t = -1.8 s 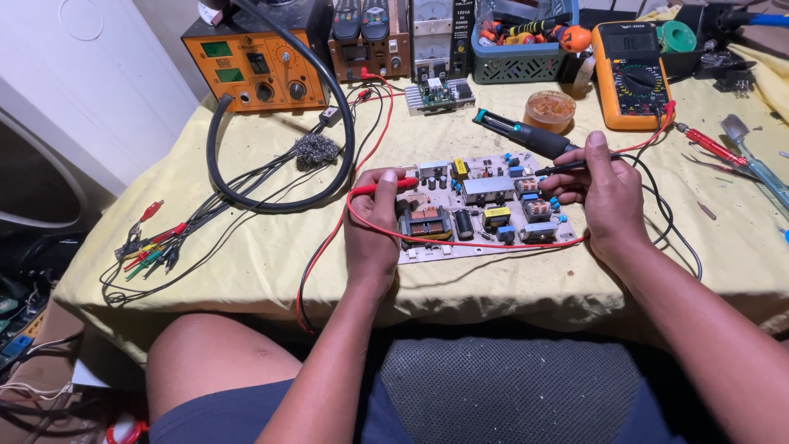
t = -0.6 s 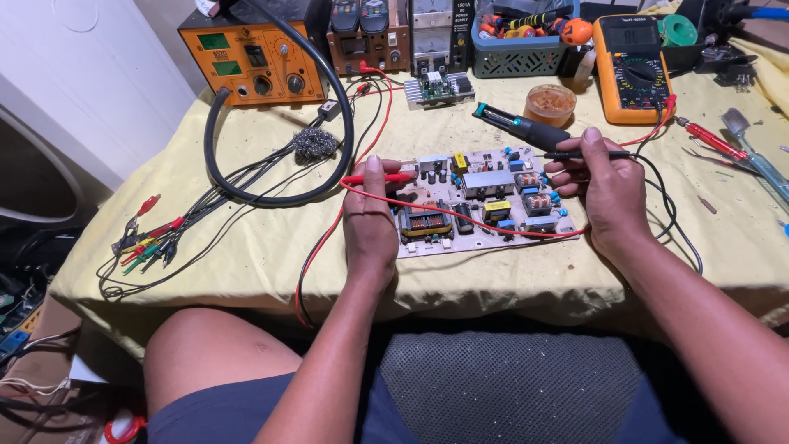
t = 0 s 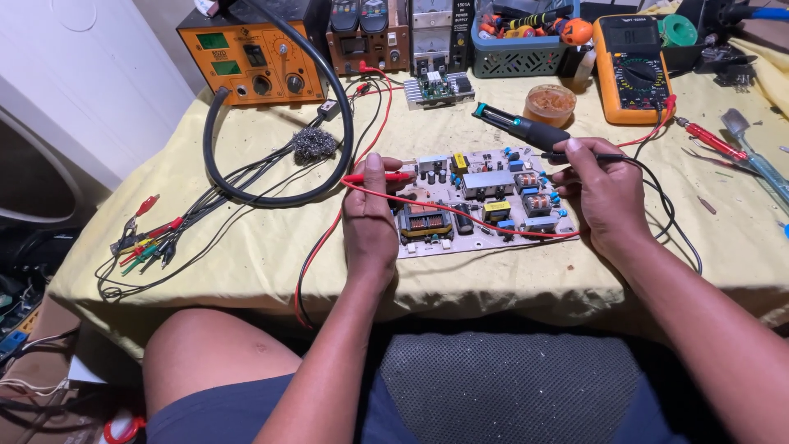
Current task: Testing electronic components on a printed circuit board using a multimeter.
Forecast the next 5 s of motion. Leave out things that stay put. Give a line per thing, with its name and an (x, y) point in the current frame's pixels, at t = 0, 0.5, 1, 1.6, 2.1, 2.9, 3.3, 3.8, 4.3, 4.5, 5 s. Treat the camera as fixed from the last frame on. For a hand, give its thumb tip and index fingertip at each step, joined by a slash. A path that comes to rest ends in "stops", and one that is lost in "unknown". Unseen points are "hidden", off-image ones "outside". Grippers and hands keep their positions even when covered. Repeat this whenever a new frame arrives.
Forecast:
large printed circuit board: (475, 202) (475, 202) (475, 202) (475, 202) (469, 201) (476, 153) (468, 142) (466, 131) (474, 165) (472, 188) (470, 193)
red multimeter probe: (380, 176) (462, 211) (592, 194) (619, 198) (666, 219) (629, 174) (617, 154) (622, 130) (634, 94) (607, 126) (586, 137)
black multimeter probe: (584, 158) (599, 175) (627, 220) (605, 199) (644, 206) (618, 172) (608, 151) (614, 128) (622, 92) (597, 126) (576, 139)
left hand: (370, 160)/(405, 170) (462, 197)/(473, 195) (596, 219)/(592, 148) (427, 238)/(418, 201) (430, 233)/(424, 202) (425, 148)/(421, 152) (344, 143)/(358, 120) (355, 147)/(364, 125) (366, 124)/(371, 127) (380, 148)/(377, 154) (378, 164)/(369, 159)
right hand: (566, 147)/(559, 149) (559, 171)/(549, 156) (570, 227)/(551, 190) (580, 192)/(569, 192) (675, 167)/(631, 205) (582, 168)/(571, 141) (577, 132)/(570, 128) (588, 111)/(580, 111) (581, 92)/(584, 112) (576, 131)/(574, 148) (554, 143)/(562, 163)

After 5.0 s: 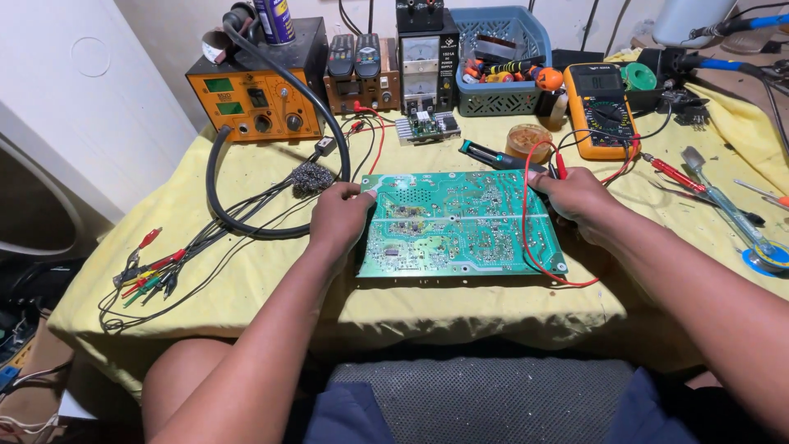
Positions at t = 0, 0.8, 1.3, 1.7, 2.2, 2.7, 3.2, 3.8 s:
red multimeter probe: (562, 170) (621, 204) (624, 250) (602, 271) (664, 261) (670, 260) (681, 254) (727, 248)
black multimeter probe: (554, 173) (600, 203) (590, 251) (558, 269) (574, 289) (596, 295) (608, 290) (576, 294)
left hand: (373, 196)/(364, 191) (388, 223)/(371, 204) (488, 244)/(482, 224) (573, 274)/(572, 243) (554, 301)/(559, 285) (586, 306)/(581, 308) (600, 262)/(603, 255) (590, 281)/(579, 262)
right hand: (534, 176)/(542, 194) (588, 177)/(583, 187) (602, 199)/(592, 221) (580, 222)/(561, 245) (634, 220)/(600, 267) (611, 252)/(598, 248) (631, 246)/(605, 246) (655, 254)/(656, 234)

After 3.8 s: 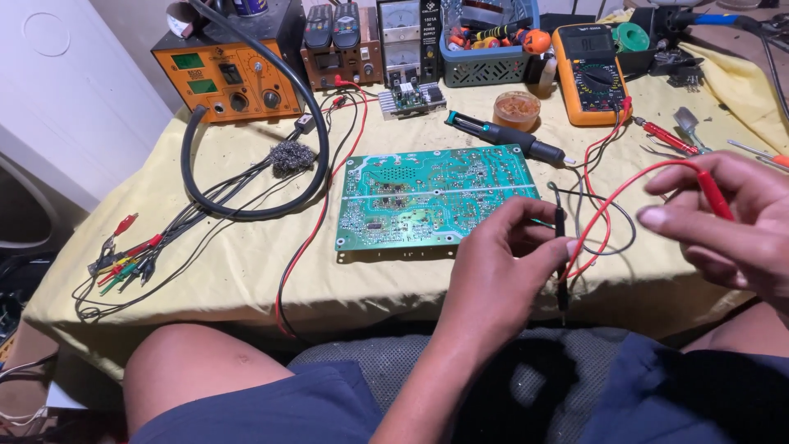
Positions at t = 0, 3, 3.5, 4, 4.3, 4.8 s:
red multimeter probe: (718, 203) hidden (647, 155) (500, 188) (507, 204) (530, 199)
black multimeter probe: (561, 259) (327, 207) (313, 232) (368, 228) (377, 229) (377, 232)
left hand: (575, 244)/(564, 226) (354, 193)/(352, 186) (317, 211)/(340, 209) (394, 222)/(394, 206) (395, 225)/(399, 213) (396, 231)/(389, 208)

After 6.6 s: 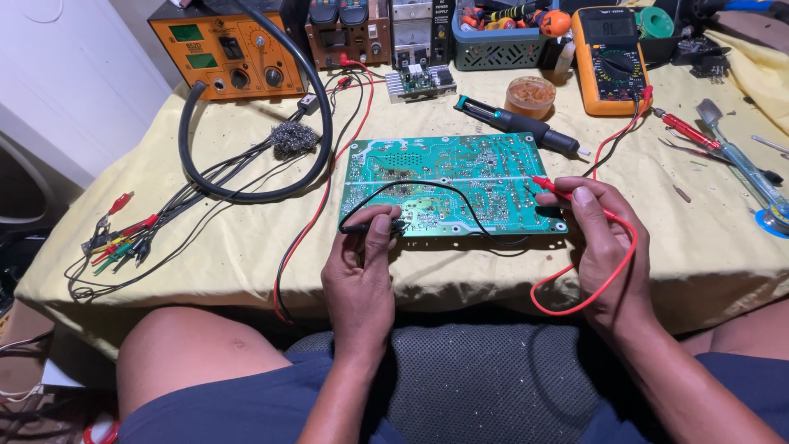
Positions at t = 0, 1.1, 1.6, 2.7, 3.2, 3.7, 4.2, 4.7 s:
red multimeter probe: (576, 200) (603, 185) (608, 194) stops
black multimeter probe: (372, 227) (359, 224) (359, 227) (350, 216) (399, 192) (407, 192) stops
left hand: (382, 220)/(392, 215) (363, 216)/(376, 213) (362, 218)/(375, 213) (359, 206)/(377, 202) (416, 180)/(416, 184) (424, 182)/(422, 185) stops
right hand: (578, 191)/(556, 187) (580, 163)/(567, 168) (592, 184)/(573, 188) stops

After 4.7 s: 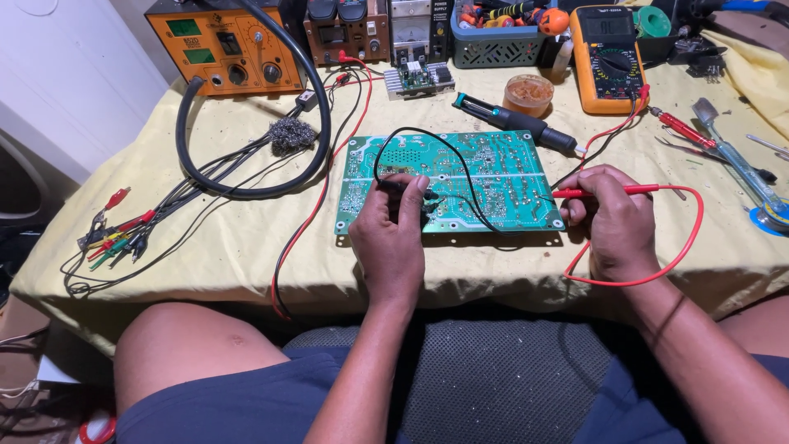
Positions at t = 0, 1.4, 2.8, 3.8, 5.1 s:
black multimeter probe: (406, 191) (406, 192) (323, 174) (337, 187) (335, 189)
left hand: (420, 179)/(420, 186) (421, 181)/(419, 187) (334, 160)/(337, 157) (344, 174)/(351, 169) (341, 179)/(352, 178)

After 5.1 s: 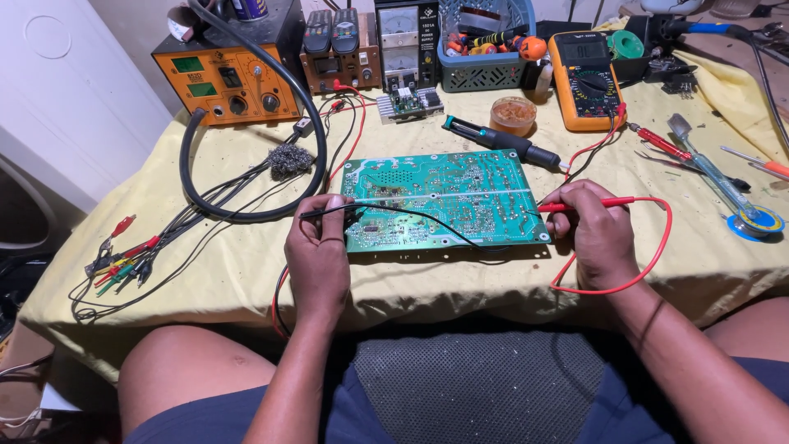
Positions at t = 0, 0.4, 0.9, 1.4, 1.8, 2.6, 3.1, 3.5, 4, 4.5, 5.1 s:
left hand: (335, 201)/(346, 200) (335, 200)/(344, 201) (327, 198)/(337, 199) (326, 199)/(338, 203) (328, 199)/(339, 203) (330, 203)/(338, 206) (328, 204)/(337, 206) (325, 200)/(335, 206) (323, 203)/(332, 210) stops

